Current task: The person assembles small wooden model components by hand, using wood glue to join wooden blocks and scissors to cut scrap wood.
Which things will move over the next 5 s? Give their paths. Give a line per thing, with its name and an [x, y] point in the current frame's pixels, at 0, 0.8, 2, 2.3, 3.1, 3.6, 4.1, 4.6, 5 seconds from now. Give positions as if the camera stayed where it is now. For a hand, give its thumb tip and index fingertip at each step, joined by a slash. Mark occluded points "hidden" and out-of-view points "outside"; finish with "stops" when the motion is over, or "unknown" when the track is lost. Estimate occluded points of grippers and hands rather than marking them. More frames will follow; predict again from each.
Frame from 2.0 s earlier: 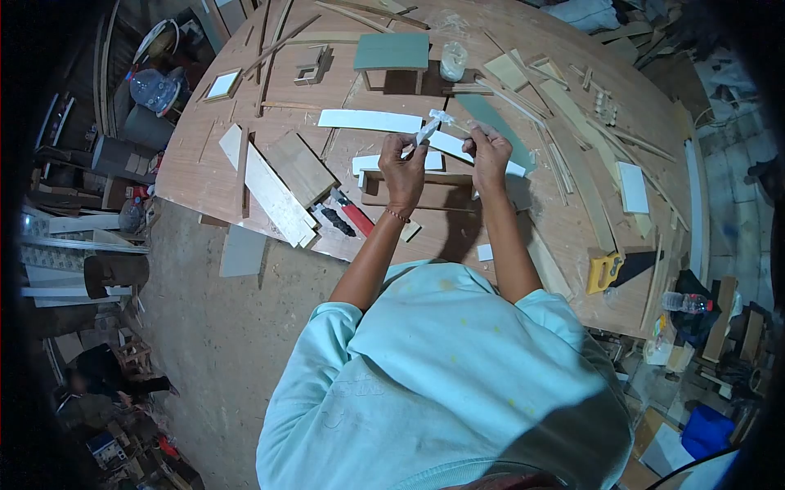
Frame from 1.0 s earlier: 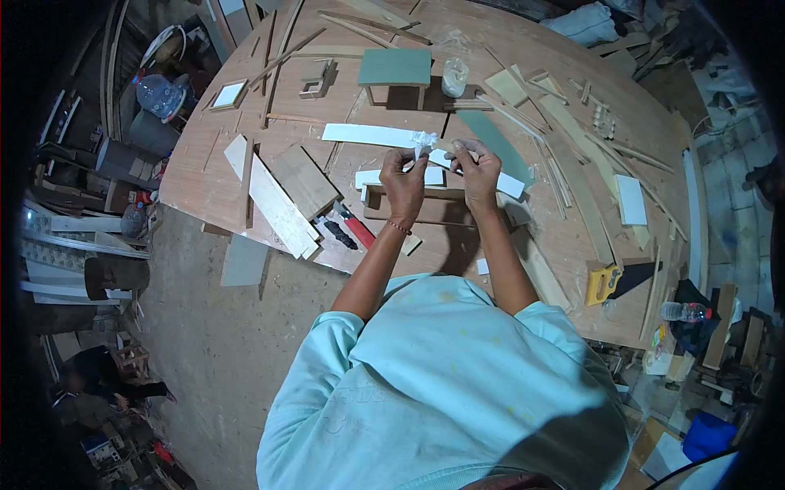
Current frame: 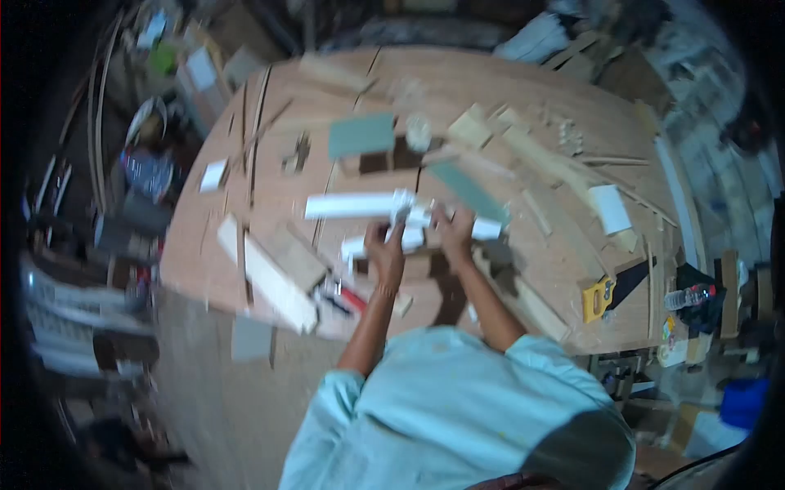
small white-faced wooden block: [400, 217] [412, 160] [397, 274] [386, 287] [403, 266] [404, 262] stops
thin glue applicator stick: [420, 205] [431, 128] hidden hidden hidden hidden hidden hidden hidden
left hand: [400, 224]/[393, 225] [412, 165]/[406, 167] [398, 278]/[388, 281] [388, 294]/[378, 295] [407, 274]/[394, 272] [363, 250]/[369, 241] [396, 239]/[400, 239] [403, 249]/[400, 246] [404, 251]/[401, 245]
right hand: [433, 208]/[431, 205] [436, 130]/[440, 125] [410, 288]/[413, 281] [417, 283]/[417, 275] [413, 279]/[411, 274] [402, 273]/[411, 274] stops

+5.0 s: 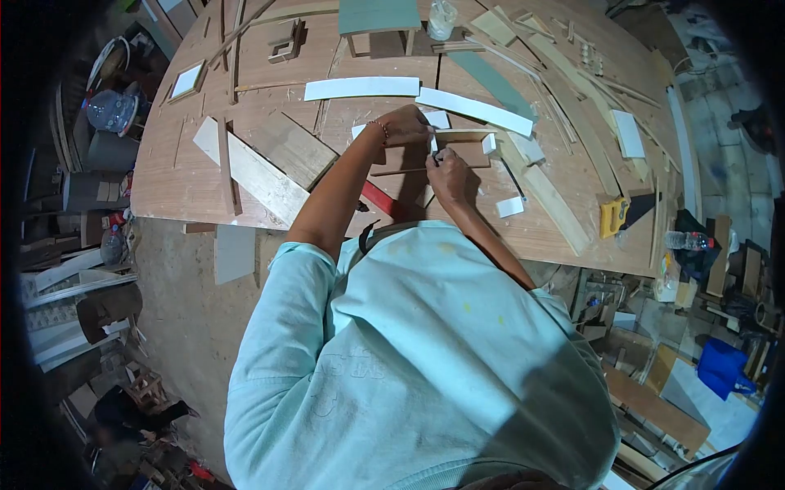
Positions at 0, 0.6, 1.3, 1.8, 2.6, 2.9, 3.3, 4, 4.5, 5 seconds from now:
left hand: [434, 135]/[426, 130] [431, 136]/[426, 130] [431, 133]/[423, 129] [430, 137]/[423, 129] [434, 137]/[428, 131] [447, 134]/[442, 129] [475, 134]/[472, 132] [487, 133]/[479, 133] [484, 134]/[478, 132] [487, 133]/[478, 127]
right hand: [430, 157]/[439, 160] [430, 157]/[439, 158] [428, 156]/[439, 157] [430, 155]/[438, 156] [430, 156]/[438, 155] [446, 157]/[453, 158] [483, 157]/[496, 153] [488, 159]/[494, 156] stops

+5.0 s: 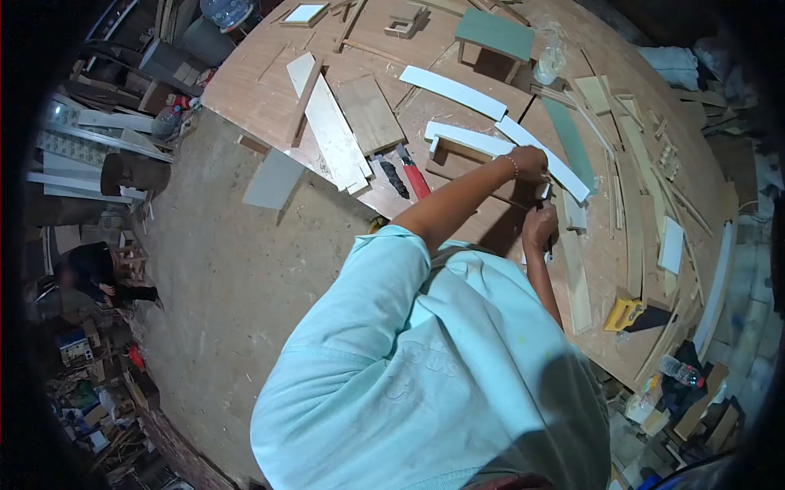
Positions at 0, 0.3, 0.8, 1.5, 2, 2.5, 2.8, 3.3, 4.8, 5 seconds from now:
left hand: [545, 181]/[540, 173] [451, 126]/[446, 113] [437, 153]/[430, 141] [446, 157]/[432, 135] [482, 173]/[482, 145] [465, 136]/[473, 130] [491, 147]/[490, 145] [497, 145]/[497, 144] [492, 159]/[488, 156] [502, 158]/[497, 157]
right hand: [537, 207]/[541, 205] [531, 201]/[537, 207] [529, 201]/[535, 207] [527, 204]/[533, 211] [537, 204]/[546, 209] [495, 192]/[499, 189] [485, 185]/[498, 181] [490, 189]/[501, 186] [492, 184]/[496, 182] [494, 191]/[501, 184]

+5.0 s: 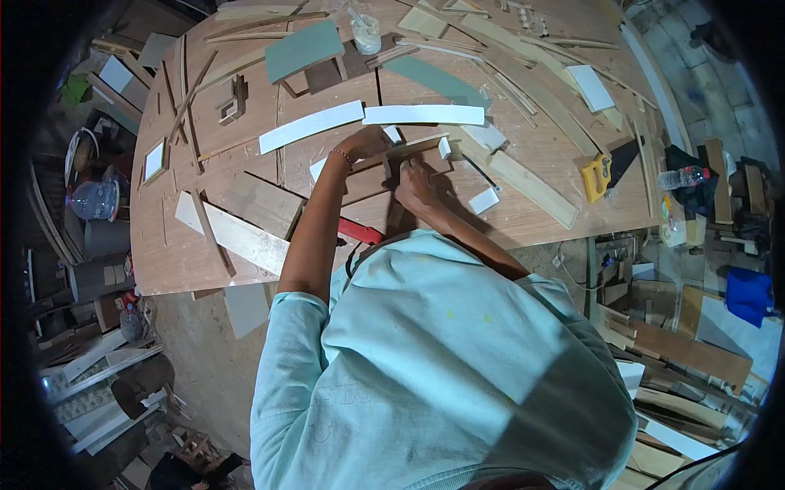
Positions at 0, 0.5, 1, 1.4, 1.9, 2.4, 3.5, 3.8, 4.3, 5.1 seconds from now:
long white wooden strip: [426, 114] [426, 114] [415, 110] [419, 97] [383, 163] [383, 168] [384, 162] stops
left hand: [387, 148]/[383, 150] [413, 122]/[410, 121] [412, 110]/[412, 114] [412, 96]/[413, 100] [377, 167]/[378, 166] [372, 177]/[376, 179] [369, 173]/[372, 177] [369, 172]/[371, 178] [368, 173]/[372, 179] [357, 191]/[356, 194]
right hand: [403, 181]/[405, 169] [432, 137]/[432, 143] [455, 123]/[451, 103] [460, 119]/[460, 98] [438, 161]/[430, 136] [433, 170]/[424, 148] [437, 162]/[435, 128] stops

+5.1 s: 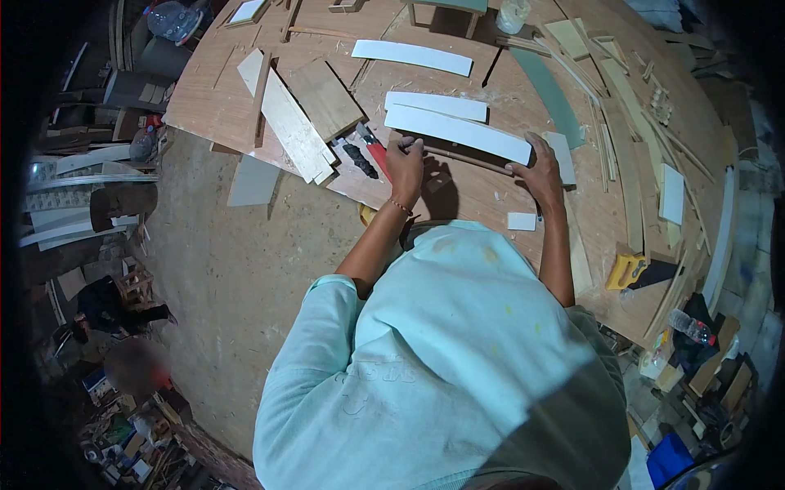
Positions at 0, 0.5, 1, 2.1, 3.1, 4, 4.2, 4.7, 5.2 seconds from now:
long white wooden strip: [461, 130] [455, 130] [459, 130] [464, 128] [472, 108] [477, 92] stops
long white wooden strip: [413, 54] [413, 54] [413, 54] [413, 54] [413, 54] [413, 56] [408, 55] [434, 66] [466, 118]
left hand: [420, 139]/[417, 141] [383, 127]/[375, 115] [384, 120]/[381, 109] [388, 111]/[385, 103] [396, 91]/[395, 84] [410, 61]/[425, 45] [412, 63]/[422, 42] [439, 80]/[456, 52] [375, 94]/[362, 84]
right hand: [511, 165]/[529, 135] [498, 165]/[516, 132] [534, 148]/[553, 143] [527, 145]/[539, 144] [542, 126]/[549, 129] [528, 103]/[536, 103] [527, 101]/[535, 102] [524, 87]/[522, 92] [534, 147]/[534, 147]

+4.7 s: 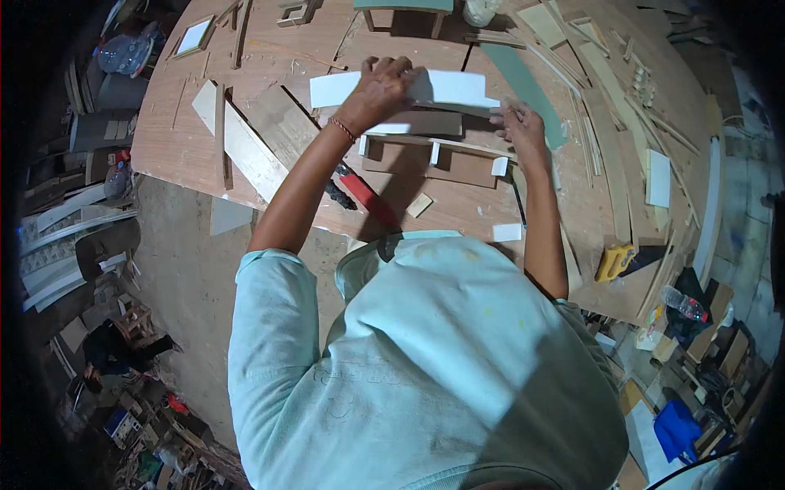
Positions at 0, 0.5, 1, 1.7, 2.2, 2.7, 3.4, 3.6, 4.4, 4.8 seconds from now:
long white wooden strip: [400, 87] [440, 136] [437, 153] [441, 149] [436, 149] [438, 150] [437, 153] [437, 149] [440, 135] [439, 144]
left hand: [407, 101]/[423, 68] [340, 124]/[324, 114] [353, 148]/[355, 140] [357, 143]/[354, 133] [351, 139]/[348, 131] [354, 145]/[352, 139] [354, 149]/[352, 143] [354, 142]/[353, 136] [355, 128]/[354, 123] [355, 134]/[353, 130]
right hand: [503, 102]/[500, 104] [516, 161]/[516, 159] [511, 166]/[511, 165] [515, 166]/[515, 164] [512, 166]/[513, 167] [513, 163]/[515, 164] [511, 166]/[513, 168] [512, 160]/[514, 161] [514, 148]/[519, 148] [510, 155]/[516, 154]

